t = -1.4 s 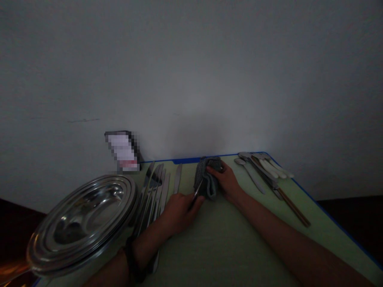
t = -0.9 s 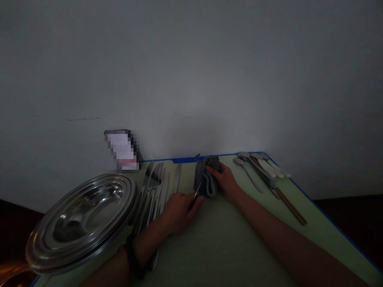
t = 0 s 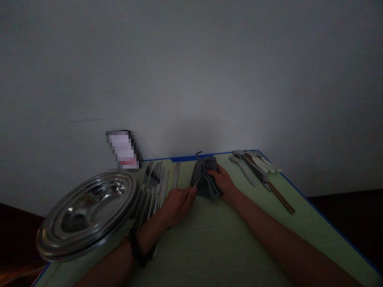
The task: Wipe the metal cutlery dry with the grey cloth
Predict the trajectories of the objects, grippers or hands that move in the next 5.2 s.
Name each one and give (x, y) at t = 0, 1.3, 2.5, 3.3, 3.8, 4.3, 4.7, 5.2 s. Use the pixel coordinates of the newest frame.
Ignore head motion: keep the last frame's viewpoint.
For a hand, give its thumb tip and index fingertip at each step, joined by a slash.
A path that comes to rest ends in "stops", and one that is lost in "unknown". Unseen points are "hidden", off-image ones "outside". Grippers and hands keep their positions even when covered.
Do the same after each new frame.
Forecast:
metal spoon: (197, 183) (197, 180) (197, 180) (200, 189) (201, 188) (201, 186) (200, 188) (200, 190)
left hand: (196, 190)/(191, 205) (195, 185)/(187, 206) (194, 187)/(191, 203) (196, 187)/(194, 197) (195, 187)/(193, 192) (201, 195)/(195, 199) (202, 200)/(197, 200) (202, 201)/(196, 202)
right hand: (205, 170)/(205, 165) (205, 164)/(202, 164) stops

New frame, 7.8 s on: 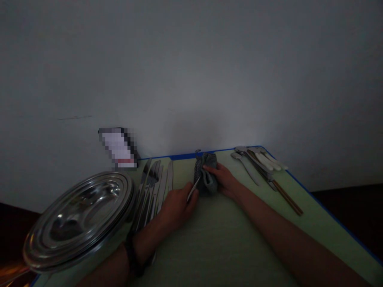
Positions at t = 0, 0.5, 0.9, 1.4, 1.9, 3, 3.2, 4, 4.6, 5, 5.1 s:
metal spoon: (196, 184) (197, 188) (194, 182) (195, 183) (196, 180) (196, 184) (195, 185) (196, 184) (195, 178) (198, 178) (199, 172)
left hand: (197, 192)/(194, 199) (201, 197)/(195, 201) (193, 187)/(191, 198) (197, 190)/(194, 201) (197, 189)/(194, 201) (200, 193)/(196, 204) (198, 190)/(194, 204) (199, 191)/(194, 203) (191, 184)/(187, 203) stops
right hand: (203, 166)/(203, 163) (208, 159)/(204, 161) (205, 169)/(204, 166) (205, 167)/(204, 163) (205, 164)/(204, 160) (209, 158)/(205, 161) (207, 160)/(204, 160) (209, 157)/(203, 161) (205, 164)/(204, 164) (218, 153)/(205, 160) (221, 152)/(207, 157)

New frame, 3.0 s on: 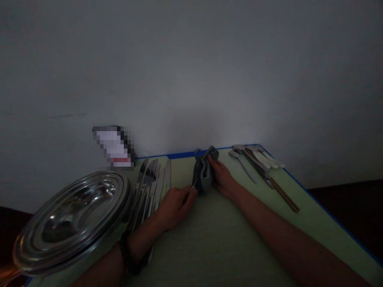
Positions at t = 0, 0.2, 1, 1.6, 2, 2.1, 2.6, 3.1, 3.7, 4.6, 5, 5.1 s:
grey cloth: (204, 170) (204, 171) (203, 170) (203, 174) (204, 172) (208, 172) (206, 174) (199, 178) (206, 172) (204, 175) (203, 178) (204, 179)
metal spoon: (194, 184) (193, 185) (194, 184) (193, 178) (195, 177) (197, 172) (196, 180) (193, 176) (197, 184) (200, 170) (200, 162) (200, 162)
left hand: (197, 192)/(194, 204) (196, 190)/(191, 204) (197, 191)/(192, 203) (189, 184)/(184, 203) (189, 185)/(186, 205) (187, 183)/(185, 203) (196, 189)/(192, 203) (193, 185)/(193, 198) (198, 193)/(195, 205) (196, 190)/(194, 201) stops
right hand: (207, 157)/(202, 160) (205, 160)/(202, 160) (207, 156)/(201, 160) (203, 164)/(201, 164) (216, 153)/(203, 160) (219, 152)/(205, 157) (207, 157)/(199, 161) (199, 163)/(195, 170) (208, 157)/(205, 162) (203, 160)/(201, 164) (199, 166)/(197, 167) (199, 166)/(197, 168)

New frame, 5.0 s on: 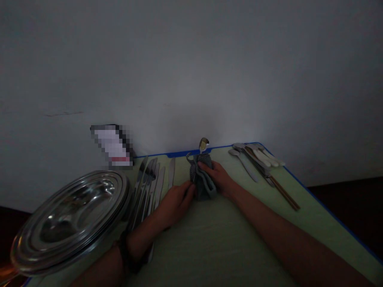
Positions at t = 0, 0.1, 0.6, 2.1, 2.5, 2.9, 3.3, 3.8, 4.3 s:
grey cloth: (203, 176) (203, 177) (206, 179) (206, 190) stops
metal spoon: (199, 159) (199, 160) (197, 158) (180, 179) (181, 179) (181, 179) (178, 177) (163, 171) (167, 174)
left hand: (195, 188)/(194, 197) (195, 187)/(194, 197) (188, 178)/(188, 178) (176, 171)/(178, 177) (178, 172)/(177, 184) (178, 172)/(176, 184) (185, 177)/(186, 189) (167, 167)/(170, 176) (176, 170)/(176, 184)
right hand: (199, 164)/(196, 165) (198, 164)/(196, 166) (199, 164)/(197, 167) (195, 181)/(193, 182) stops

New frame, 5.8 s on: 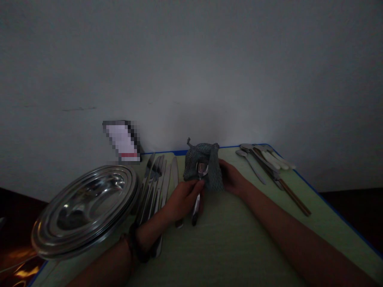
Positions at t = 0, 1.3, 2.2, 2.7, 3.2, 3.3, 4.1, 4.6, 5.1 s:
left hand: (205, 181)/(204, 197) (206, 185)/(201, 200) (204, 183)/(198, 202) (204, 183)/(198, 201) (205, 185)/(198, 204) stops
right hand: (211, 160)/(204, 162) (212, 158)/(209, 156) (209, 163)/(208, 159) (216, 153)/(209, 155) (213, 156)/(210, 156) (215, 154)/(209, 157) (209, 160)/(207, 160) (211, 156)/(208, 158) (211, 156)/(207, 158)

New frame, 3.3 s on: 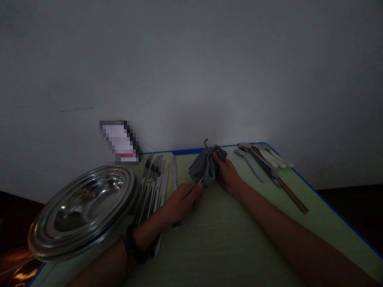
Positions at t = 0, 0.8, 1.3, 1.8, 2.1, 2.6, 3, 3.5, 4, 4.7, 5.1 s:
right hand: (213, 153)/(208, 156) (207, 160)/(205, 160) (210, 155)/(206, 157) (209, 156)/(205, 158) (209, 156)/(205, 158) (209, 156)/(205, 158) (209, 156)/(205, 158) (218, 151)/(208, 157) (209, 158)/(205, 157) (217, 153)/(212, 162) (209, 159)/(205, 162)

